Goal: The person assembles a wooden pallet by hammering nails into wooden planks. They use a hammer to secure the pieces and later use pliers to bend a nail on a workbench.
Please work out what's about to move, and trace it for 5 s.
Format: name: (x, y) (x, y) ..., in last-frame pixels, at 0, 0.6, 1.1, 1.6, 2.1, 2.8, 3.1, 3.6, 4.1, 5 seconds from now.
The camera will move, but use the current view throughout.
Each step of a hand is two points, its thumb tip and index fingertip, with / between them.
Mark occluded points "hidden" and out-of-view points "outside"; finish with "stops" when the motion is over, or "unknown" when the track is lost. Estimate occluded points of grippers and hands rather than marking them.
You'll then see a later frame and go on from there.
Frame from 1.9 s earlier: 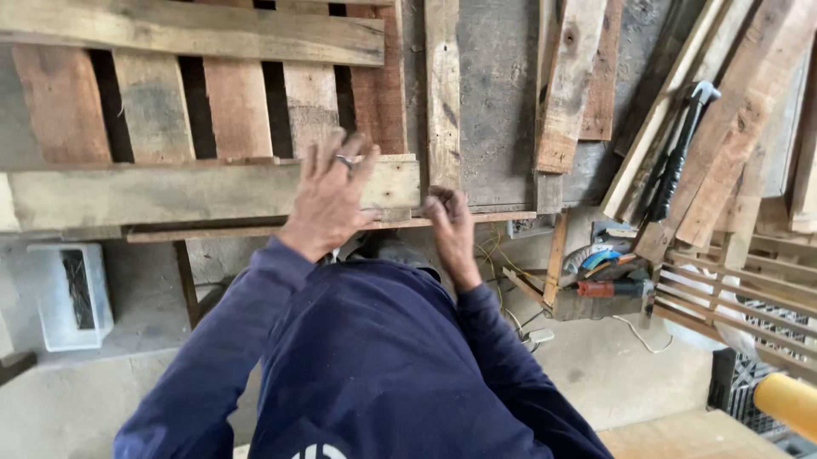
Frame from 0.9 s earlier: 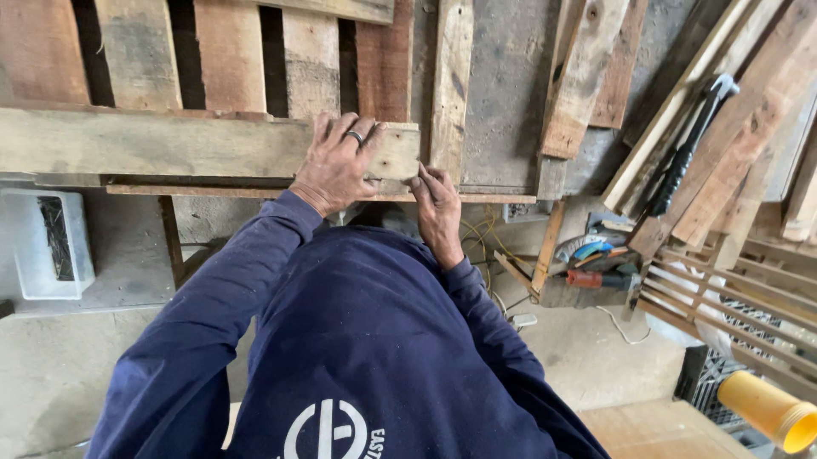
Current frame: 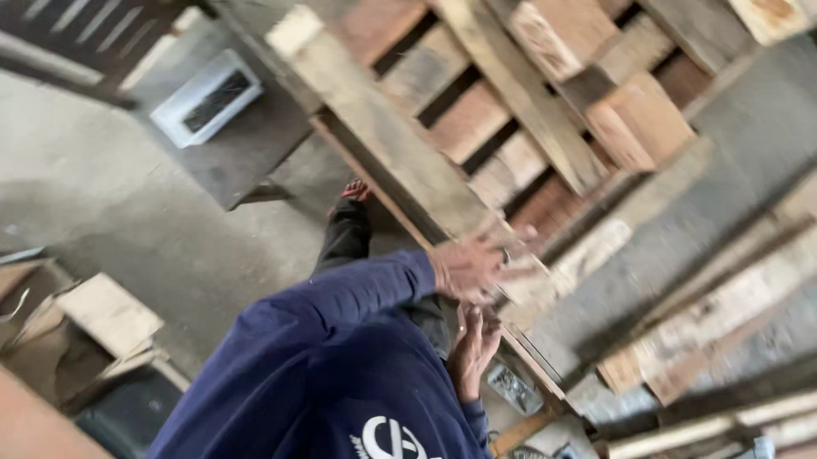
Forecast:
handful of nails: hidden hidden hidden hidden (208, 87) (202, 110) (195, 99) (176, 41) (277, 134) (525, 321)
left hand: (481, 307)/(532, 271) (277, 160)/(280, 151) (195, 119)/(195, 112) (195, 111)/(196, 106) (199, 76)/(208, 79) (192, 99)/(197, 94) (181, 81)/(188, 82) outside/(164, 2) (281, 57)/(294, 79) (527, 307)/(516, 317)
right hand: (473, 312)/(480, 303) (293, 198)/(295, 196) (198, 96)/(189, 86) (216, 106)/(212, 98) (212, 93)/(214, 86) (228, 93)/(228, 89) (211, 73)/(212, 71) (187, 51)/(194, 51) (281, 150)/(293, 152) (536, 333)/(539, 330)

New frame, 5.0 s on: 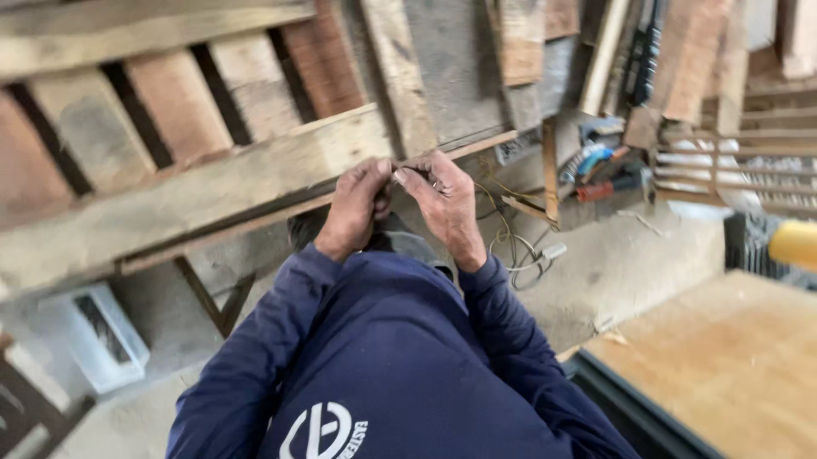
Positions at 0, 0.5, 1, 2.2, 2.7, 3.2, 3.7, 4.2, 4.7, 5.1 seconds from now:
claw hammer with black grip: (646, 51) (646, 51) (649, 15) (391, 210) (356, 216) (375, 219) (395, 215) (391, 222) (407, 234) (592, 403)
handful of nails: (392, 176) (558, 129) (621, 68) (335, 132) (327, 129) (326, 127) (342, 145) (346, 154) (327, 132) (298, 116)
left hand: (383, 164)/(390, 178) (559, 130)/(562, 135) (620, 70)/(624, 72) (347, 133)/(342, 131) (345, 128)/(338, 128) (344, 127)/(338, 130) (354, 148)/(352, 140) (360, 154)/(359, 147) (331, 129)/(337, 114) (303, 115)/(300, 89)
right hand: (403, 176)/(403, 169) (573, 124)/(570, 119) (631, 62)/(654, 46) (380, 266)/(385, 264) (375, 262)/(386, 248) (380, 268)/(389, 259) (378, 263)/(374, 271) (372, 270)/(374, 274) (387, 276)/(387, 268) (500, 352)/(498, 308)

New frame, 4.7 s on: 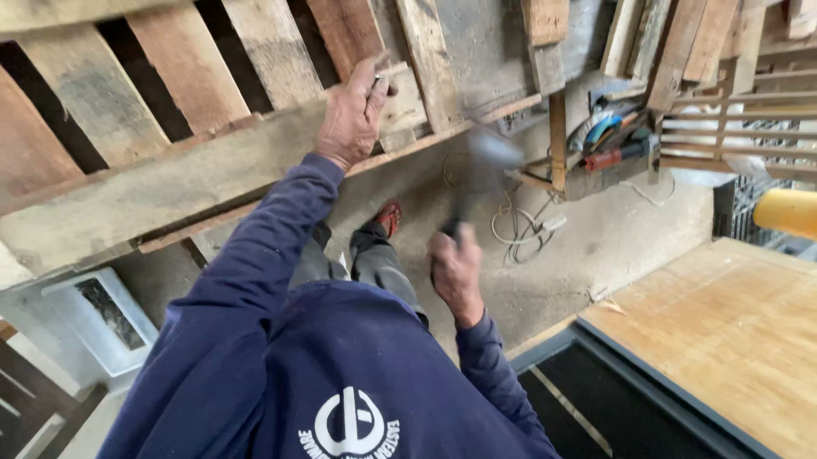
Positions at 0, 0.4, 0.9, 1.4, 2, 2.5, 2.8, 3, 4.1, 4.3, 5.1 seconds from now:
claw hammer with black grip: (467, 191) (710, 345) (737, 349) (511, 190) (427, 168) (529, 109) (404, 153) (644, 199) (385, 160) (348, 168) (181, 232)
handful of nails: (377, 83) (348, 64) (334, 61) (316, 48) (340, 104) (325, 103) hidden hidden hidden (160, 124) outside
left hand: (383, 80)/(387, 63) (356, 63)/(351, 32) (348, 52)/(344, 59) (331, 47)/(328, 58) (352, 100)/(345, 95) (335, 90)/(331, 94) (248, 80)/(262, 85) (246, 80)/(255, 75) (234, 74)/(242, 52) (155, 144)/(157, 115) outside
right hand: (446, 235)/(442, 228) (592, 303)/(584, 261) (546, 284)/(560, 242) (438, 223)/(441, 212) (427, 215)/(429, 222) (509, 198)/(471, 193) (434, 199)/(427, 191) (617, 202)/(567, 191) (389, 213)/(389, 225) (345, 231)/(346, 233) (207, 285)/(222, 284)

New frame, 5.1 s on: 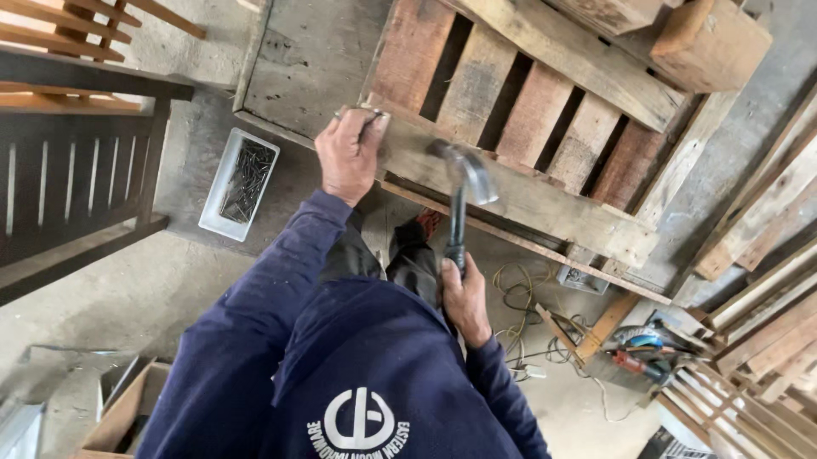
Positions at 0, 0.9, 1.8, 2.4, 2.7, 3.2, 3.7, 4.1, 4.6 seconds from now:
claw hammer with black grip: (458, 214) (446, 205) (408, 267) (397, 285) (400, 251) (403, 261) (399, 263) (436, 201) (481, 205)
handful of nails: (370, 117) (352, 109) (367, 99) (367, 95) (368, 86) (371, 81) (374, 79) hidden hidden
left hand: (385, 117)/(376, 117) (370, 92)/(364, 93) (392, 101)/(381, 93) (392, 95)/(382, 86) (394, 88)/(380, 79) (397, 83)/(376, 76) (403, 80)/(379, 82) (380, 67)/(371, 82) (385, 60)/(370, 80)
right hand: (445, 261)/(444, 265) (433, 246)/(436, 245) (455, 287)/(457, 270) (453, 278)/(457, 261) (444, 274)/(460, 252) (456, 273)/(465, 251) (447, 286)/(457, 260) (475, 255)/(501, 235) (464, 255)/(481, 234)

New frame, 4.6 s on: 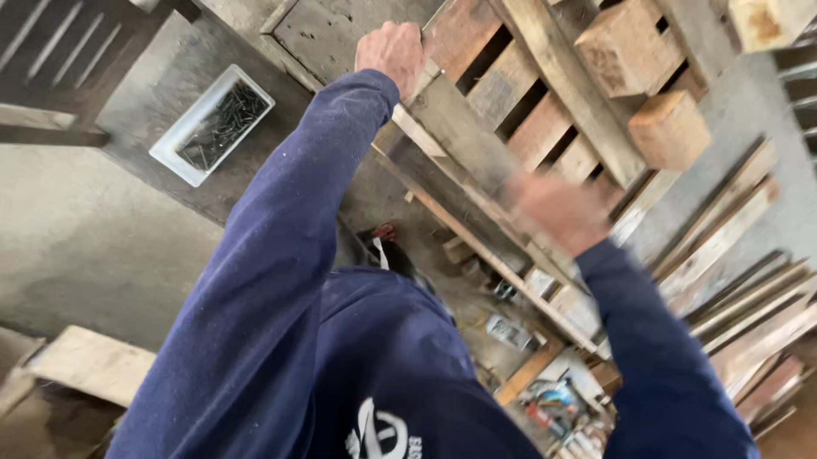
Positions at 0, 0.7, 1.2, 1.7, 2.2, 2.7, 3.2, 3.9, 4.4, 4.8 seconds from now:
claw hammer with black grip: (492, 179) (488, 195) (531, 166) (470, 176) (759, 198) outside (638, 75) (485, 194) (454, 210) (458, 187)
handful of nails: hidden hidden hidden hidden hidden hidden (380, 20) (395, 17) (455, 98) (451, 105)
left hand: (435, 26)/(409, 43) (424, 24)/(398, 61) (423, 23)/(404, 57) (419, 36)/(395, 64) (389, 23)/(373, 25) (378, 12)/(374, 32) (388, 7)/(379, 16) outside (473, 112)/(472, 105) (463, 120)/(469, 111)
right hand: (463, 223)/(483, 208) (479, 245)/(478, 246) (509, 221)/(492, 223) (467, 224)/(466, 235) (639, 212)/(620, 166) (780, 250)/(784, 237) (620, 202)/(601, 175) (454, 223)/(453, 228) (428, 238)/(424, 244) (431, 233)/(424, 238)

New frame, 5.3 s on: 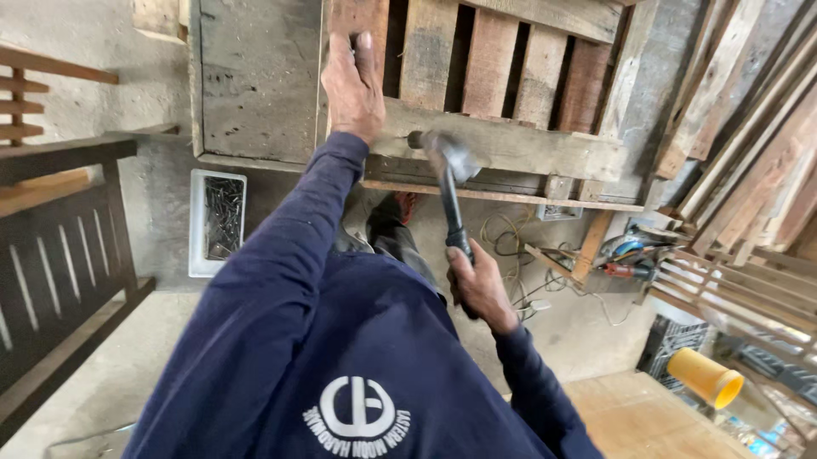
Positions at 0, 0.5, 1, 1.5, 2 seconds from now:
claw hammer with black grip: (452, 210) (442, 207) (447, 203) (504, 202) (566, 220)
handful of nails: (356, 48) (365, 52) (362, 56) (451, 134) (534, 150)
left hand: (365, 45)/(361, 57) (371, 48)/(371, 49) (376, 44)/(372, 49) (465, 112)/(455, 118) (550, 154)/(546, 144)
right hand: (457, 250)/(456, 258) (453, 252)/(448, 261) (444, 247)/(436, 256) (490, 251)/(483, 249) (553, 257)/(546, 261)

